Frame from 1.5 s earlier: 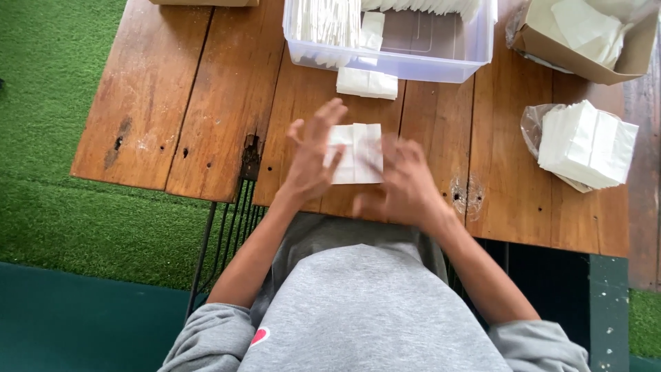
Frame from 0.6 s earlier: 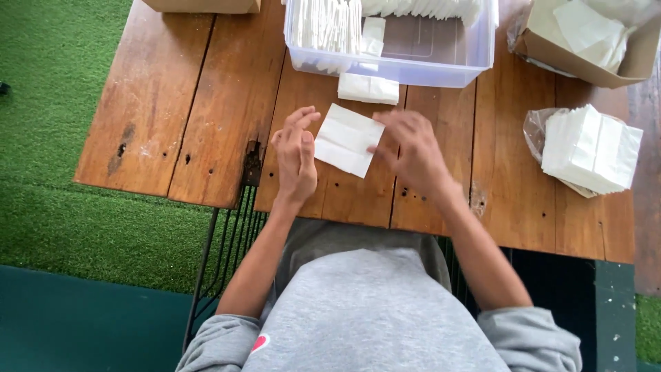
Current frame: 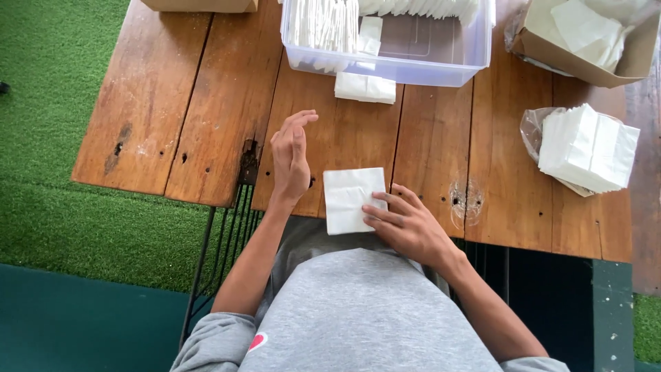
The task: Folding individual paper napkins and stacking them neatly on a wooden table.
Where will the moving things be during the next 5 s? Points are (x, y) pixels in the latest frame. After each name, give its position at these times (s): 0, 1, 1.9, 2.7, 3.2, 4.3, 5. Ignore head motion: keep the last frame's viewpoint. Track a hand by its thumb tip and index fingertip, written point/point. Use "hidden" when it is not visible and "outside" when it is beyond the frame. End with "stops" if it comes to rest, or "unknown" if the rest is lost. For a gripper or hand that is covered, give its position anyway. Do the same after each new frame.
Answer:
white paper napkin: (355, 200) (361, 152) (354, 142) (352, 140) stops
left hand: (295, 128)/(319, 116) (346, 167)/(348, 148) (356, 171)/(352, 165) (361, 165)/(365, 145) (360, 165)/(363, 140) (359, 172)/(363, 146) (346, 161)/(367, 134)
right hand: (372, 228)/(366, 221) (374, 165)/(380, 149) (364, 157)/(368, 135) (376, 156)/(368, 152) (377, 154)/(371, 150) (375, 166)/(372, 166) (374, 176)/(366, 174)

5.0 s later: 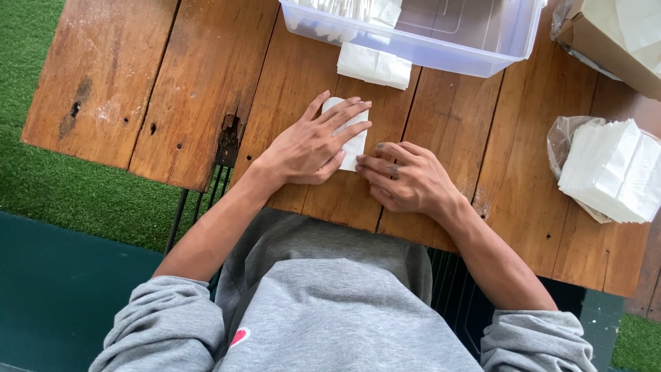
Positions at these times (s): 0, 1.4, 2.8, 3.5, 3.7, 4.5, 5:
left hand: (341, 154)/(369, 125) (354, 159)/(365, 131) (357, 151)/(367, 136) stops
right hand: (371, 178)/(362, 174) (373, 143)/(373, 127) (392, 136)/(384, 129) (372, 168)/(369, 168) (367, 179)/(363, 177) (367, 171)/(365, 172) (366, 134)/(380, 130)

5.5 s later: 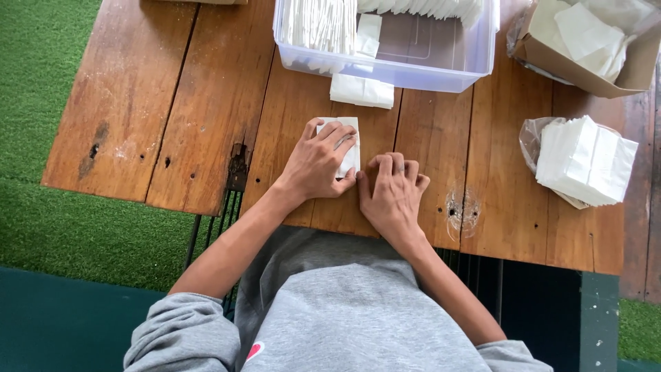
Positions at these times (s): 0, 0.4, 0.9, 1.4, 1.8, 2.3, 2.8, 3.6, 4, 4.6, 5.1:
white paper napkin: (340, 148) (346, 160) (347, 159) (344, 159) (344, 160) (344, 158) (354, 170) (351, 174) (377, 124) (406, 70) (398, 108)
left hand: (352, 169)/(354, 140) (353, 184)/(358, 158) (352, 185)/(358, 160) (351, 185)/(359, 164) (353, 181)/(360, 163) (319, 133)/(328, 122) (319, 134)/(329, 125) (319, 135)/(328, 126) (326, 132)/(332, 126) (392, 97)/(388, 89) (386, 113)/(387, 103)
right hand: (360, 177)/(374, 169) (372, 148)/(385, 142) (369, 154)/(382, 142) (369, 137)/(388, 123) (375, 136)/(386, 125) (358, 151)/(371, 122) (365, 158)/(382, 154) (358, 164)/(369, 166) (380, 126)/(399, 99) (418, 89)/(419, 89) (396, 112)/(397, 106)

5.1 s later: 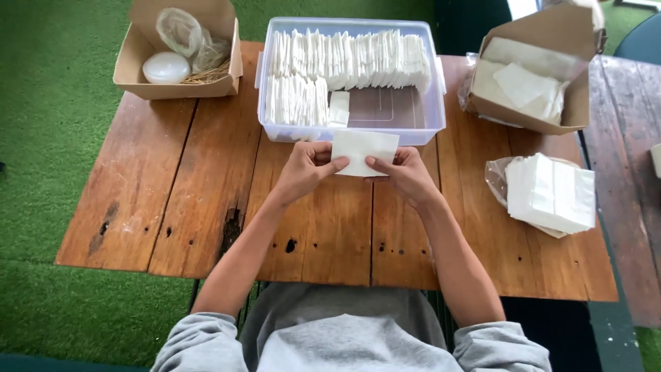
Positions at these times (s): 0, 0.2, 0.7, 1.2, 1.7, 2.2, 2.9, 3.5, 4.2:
white paper napkin: (365, 154) (362, 155) (355, 161) (356, 161) (356, 168) (359, 167) (356, 181) (359, 193) (347, 143)
left hand: (354, 160)/(354, 151) (345, 161)/(345, 156) (348, 168)/(346, 154) (344, 160)/(342, 151) (340, 164)/(342, 157) (346, 164)/(349, 159) (358, 190)/(366, 181) (357, 197)/(368, 187) (348, 159)/(345, 126)
right hand: (364, 157)/(366, 152) (366, 158)/(366, 155) (361, 163)/(360, 158) (364, 164)/(363, 153) (366, 168)/(364, 158) (370, 161)/(370, 154) (363, 168)/(363, 163) (364, 163)/(364, 166) (354, 173)/(351, 160)

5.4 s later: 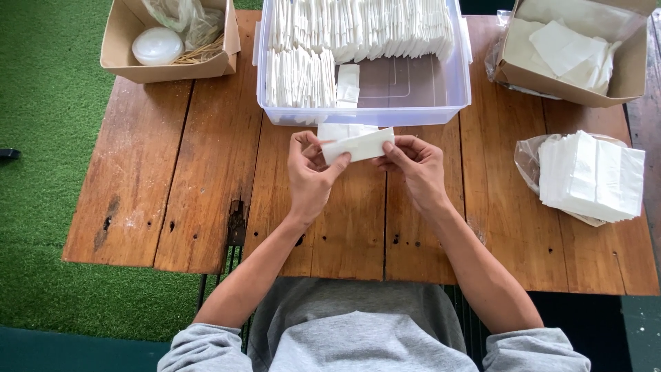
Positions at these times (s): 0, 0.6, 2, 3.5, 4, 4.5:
white paper napkin: (358, 146) (374, 160) (372, 172) (369, 176) stops
left hand: (350, 155)/(320, 141) (364, 174)/(370, 168) (369, 189)/(384, 151) stops
right hand: (385, 143)/(384, 140) (390, 138)/(397, 128) (388, 142)/(388, 140) (391, 139)/(387, 141) (384, 147)/(385, 147) (377, 157)/(377, 154)

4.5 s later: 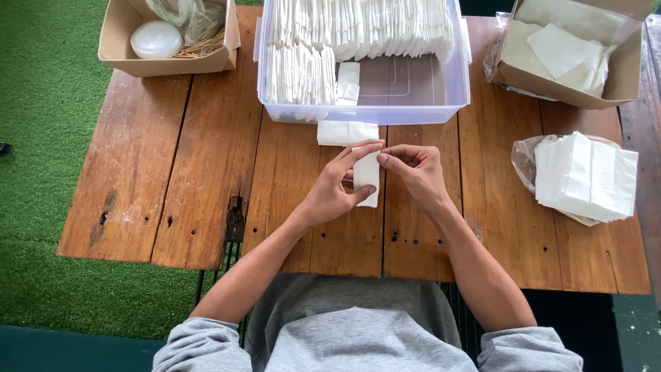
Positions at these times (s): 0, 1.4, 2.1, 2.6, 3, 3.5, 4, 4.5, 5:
white paper napkin: (366, 176) (356, 168) (360, 174) (359, 172) (356, 169) (352, 164) (349, 160) (345, 155) (345, 151)
left hand: (374, 189)/(384, 146) (371, 182)/(371, 138) (376, 190)/(380, 145) (375, 186)/(378, 142) (370, 185)/(372, 141) (363, 177)/(366, 131) (359, 174)/(360, 126) (355, 166)/(350, 121) (357, 163)/(345, 117)
right hand: (378, 155)/(378, 152) (367, 160)/(367, 158) (372, 157)/(371, 156) (368, 161)/(369, 159) (366, 166)/(366, 166) (365, 171)/(362, 169) (366, 174)/(363, 173) (361, 179)/(362, 174) (365, 167)/(361, 169)

